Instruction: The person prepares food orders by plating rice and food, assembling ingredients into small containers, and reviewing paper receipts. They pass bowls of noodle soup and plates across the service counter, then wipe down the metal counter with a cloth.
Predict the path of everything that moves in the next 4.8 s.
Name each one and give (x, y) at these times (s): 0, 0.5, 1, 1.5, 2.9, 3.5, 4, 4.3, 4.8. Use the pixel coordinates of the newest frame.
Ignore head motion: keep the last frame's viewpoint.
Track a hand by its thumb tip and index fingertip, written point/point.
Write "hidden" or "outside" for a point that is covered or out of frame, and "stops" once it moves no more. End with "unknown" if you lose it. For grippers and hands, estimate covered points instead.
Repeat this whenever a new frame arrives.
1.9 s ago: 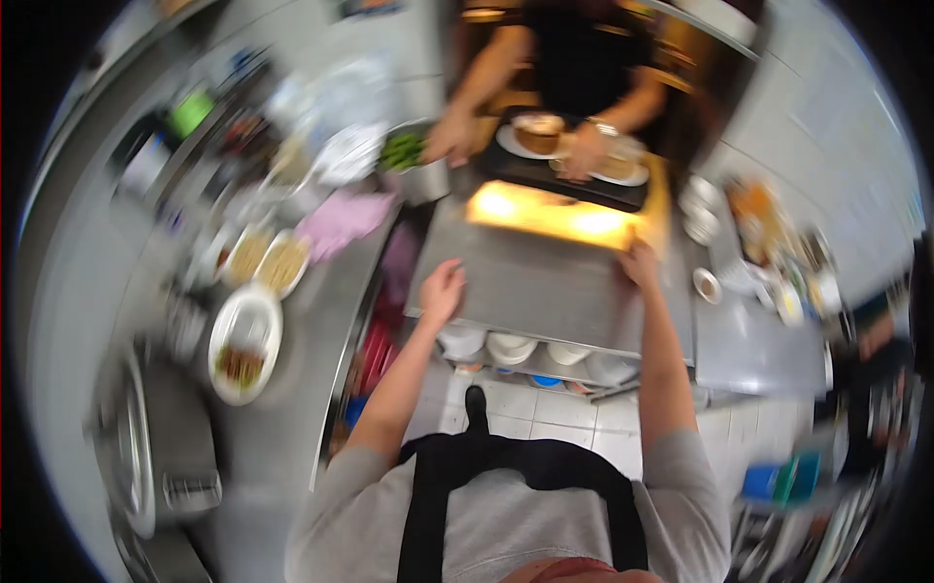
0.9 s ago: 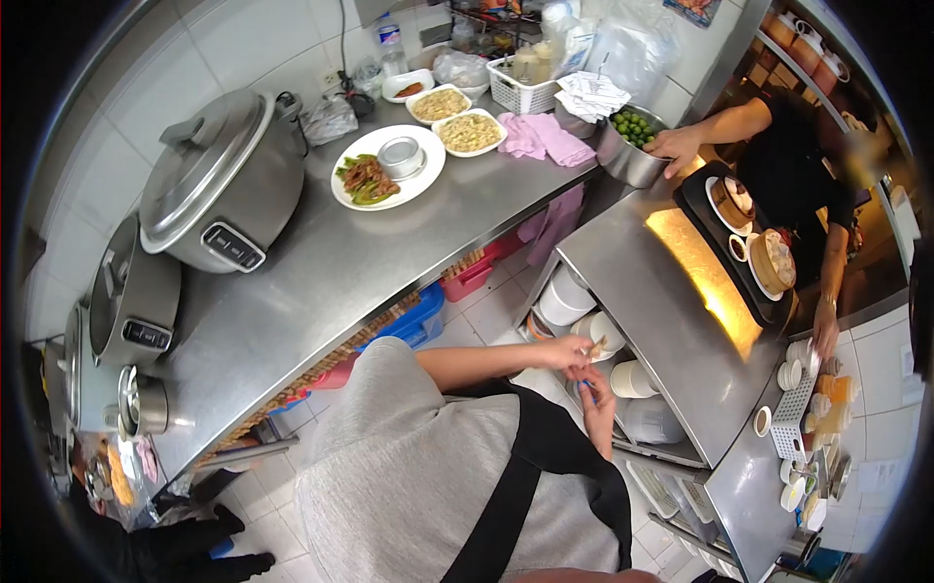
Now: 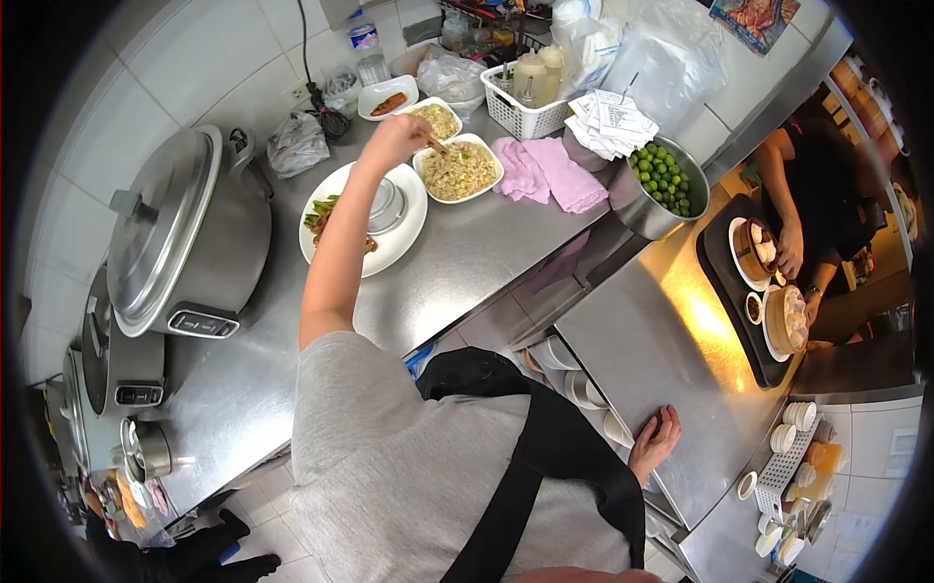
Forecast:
wooden clothespin: (436, 146) (451, 145) (536, 231) (380, 343) hidden hidden hidden hidden hidden
left hand: (420, 140)/(425, 130) (435, 139)/(430, 133) (520, 214)/(522, 209) (367, 333)/(369, 326) (474, 280)/(490, 246) (479, 315)/(491, 275) (477, 300)/(490, 263) (474, 296)/(490, 260) (477, 307)/(490, 266)
right hand: (657, 420)/(665, 410) (660, 418)/(668, 409) (658, 430)/(667, 420) (587, 508)/(594, 497) outside/(466, 582) (498, 567)/(500, 563) (496, 568)/(498, 565) (500, 563)/(500, 560) (491, 563)/(492, 560)

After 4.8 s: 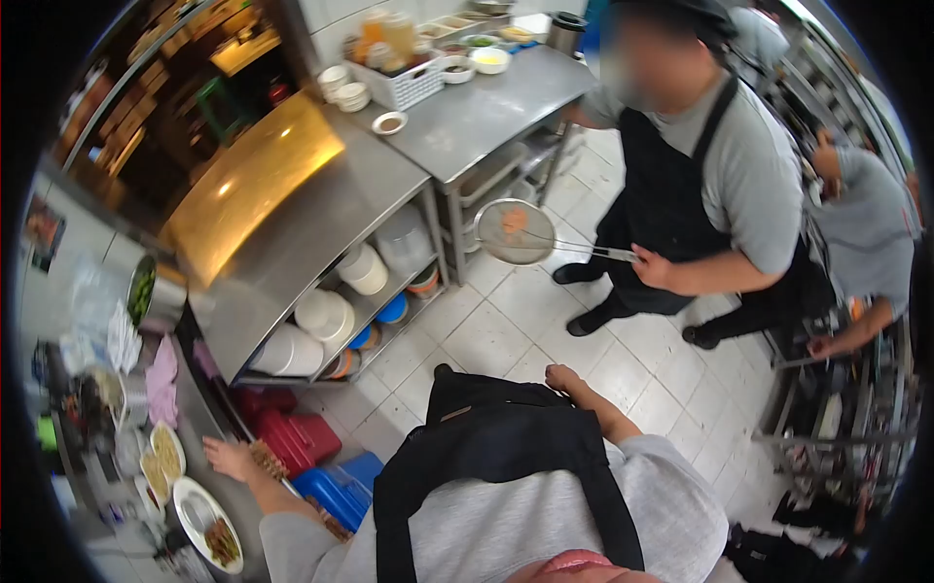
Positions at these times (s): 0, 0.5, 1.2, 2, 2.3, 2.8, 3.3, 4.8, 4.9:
small white dish of brown sauce: (390, 124) (390, 124) (390, 124) (390, 124) (390, 124) (390, 124) (389, 124) (368, 120) (368, 120)
right hand: (548, 379)/(548, 378) (543, 377)/(543, 375) (545, 380)/(547, 378) (538, 367)/(540, 365) (537, 368)/(540, 366) (523, 319)/(521, 315) (396, 132)/(403, 118) (502, 7)/(504, 6) (500, 2)/(502, 2)

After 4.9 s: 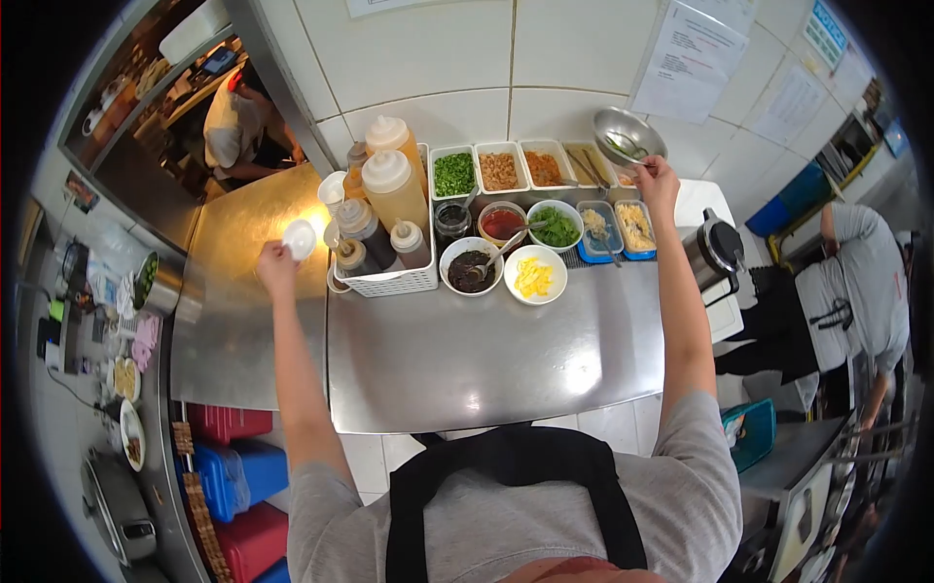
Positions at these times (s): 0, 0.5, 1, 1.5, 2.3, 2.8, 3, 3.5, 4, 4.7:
small white cup: (299, 239) (466, 366) (475, 359) (524, 326) (594, 231) (620, 165) (625, 162) (608, 148) (599, 150) (613, 161)
steel bowl with green vegetable strips: (628, 137) (503, 156) stops
metal tongs: (588, 168) (595, 163) (601, 159) (624, 131) (644, 133) (655, 135) (651, 126) (644, 144) (638, 173) (642, 147)
left hand: (285, 245)/(284, 242) (445, 359)/(442, 352) (490, 379)/(463, 325) (538, 353)/(516, 288) (600, 260)/(597, 184) (633, 183)/(599, 126) (639, 176)/(597, 123) (622, 165)/(586, 104) (611, 168)/(580, 110) (622, 181)/(596, 120)
right hand: (634, 166)/(640, 166) (553, 172)/(563, 151) (625, 157)/(622, 154) (653, 150)/(648, 134) (635, 175)/(643, 174) (677, 139)/(685, 145) (677, 134)/(684, 141) (666, 151)/(679, 151) (656, 169)/(663, 165) (668, 144)/(679, 148)

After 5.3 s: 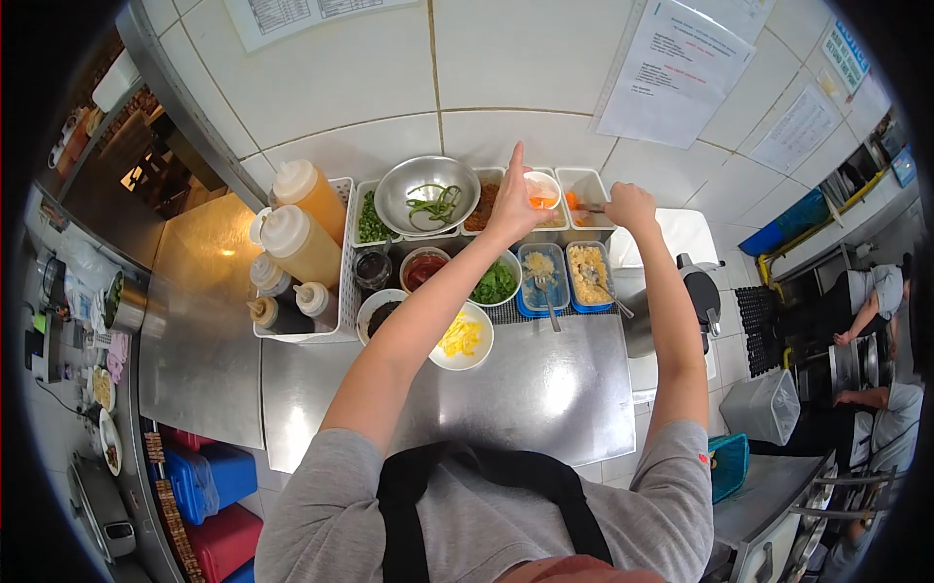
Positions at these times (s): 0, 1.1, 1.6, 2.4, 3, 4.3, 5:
small white cup: (540, 192) (545, 205) (456, 357) (368, 408) (277, 413) (247, 441) (214, 354)
steel bowl with green vegetable strips: (426, 197) (426, 197) (426, 197) (597, 183) (584, 186) stops
metal tongs: (594, 207) (597, 171) (576, 183) (547, 201) hidden hidden hidden
left hand: (554, 213)/(517, 143) (560, 230)/(524, 149) (472, 385)/(436, 305) (388, 427)/(333, 373) (297, 427)/(245, 385) (259, 453)/(232, 401) (229, 353)/(198, 317)
right hand: (605, 206)/(618, 200) (621, 180)/(636, 183) (525, 199)/(547, 194) (640, 187)/(656, 185) (358, 213)/(361, 204) (235, 439)/(230, 432) (379, 553)/(384, 556)

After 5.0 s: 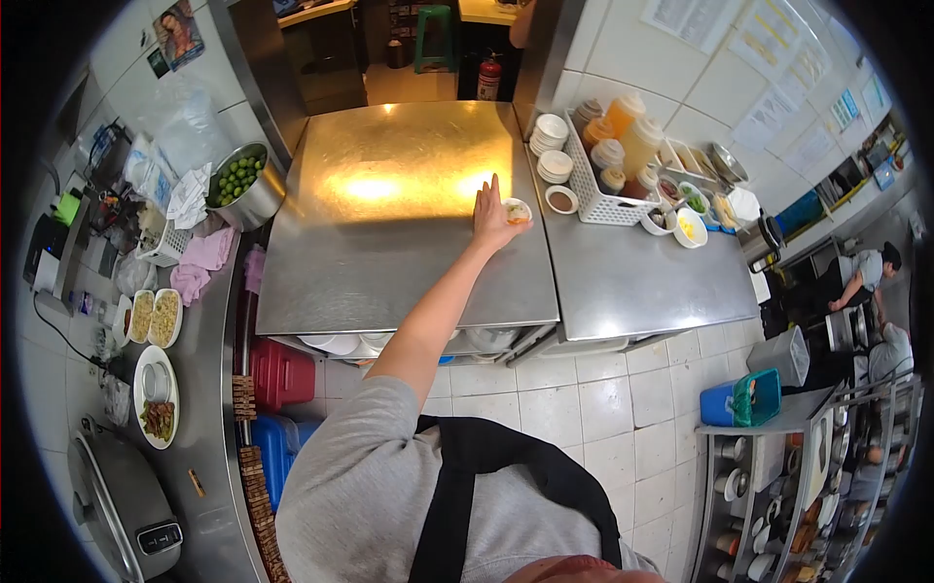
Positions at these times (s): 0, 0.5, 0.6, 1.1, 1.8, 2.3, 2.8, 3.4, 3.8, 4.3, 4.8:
left hand: (524, 219)/(494, 175) (103, 520)/(84, 499) (124, 552)/(113, 538) unknown
right hand: (566, 473)/(569, 476) (460, 391)/(463, 389) (422, 378)/(424, 375) (325, 337)/(326, 333) (257, 291)/(250, 298) (216, 325)/(212, 281) (236, 161)/(220, 135) unknown

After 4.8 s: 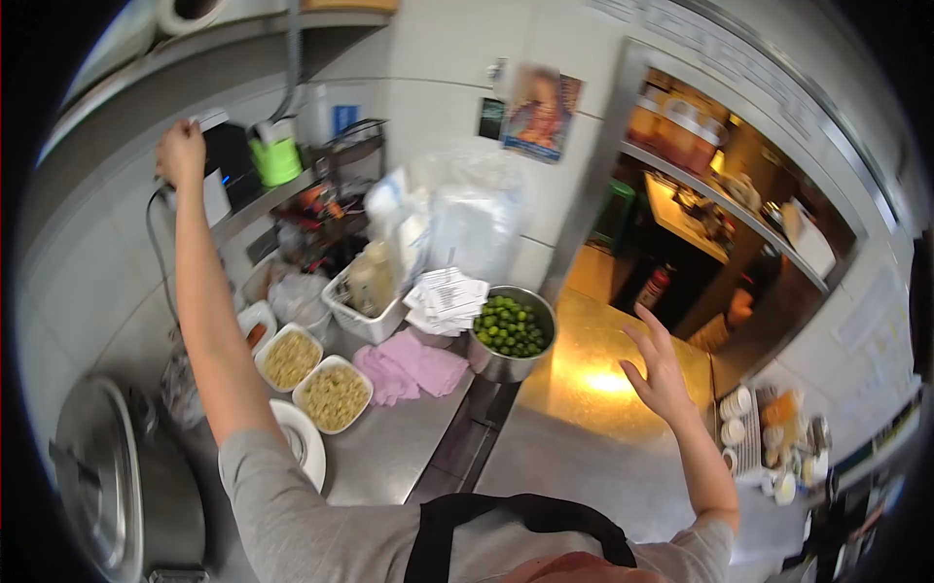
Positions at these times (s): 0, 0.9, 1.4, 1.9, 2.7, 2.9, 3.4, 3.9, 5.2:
paper order receipt: hidden (708, 398) (800, 116) hidden hidden hidden hidden hidden hidden
paper order receipt: hidden (676, 371) (640, 377) (679, 421) outside outside hidden hidden hidden
paper order receipt: (209, 118) (652, 359) (610, 373) (647, 410) outside outside outside hidden hidden
left hand: (195, 122)/(187, 124) (672, 365)/(677, 347) (644, 381)/(641, 355) (681, 427)/(681, 411) outside/(769, 580) outside unknown
right hand: (630, 361)/(633, 327) (727, 393)/(719, 378) (812, 130)/(811, 118) (812, 271)/(808, 261) outside unknown

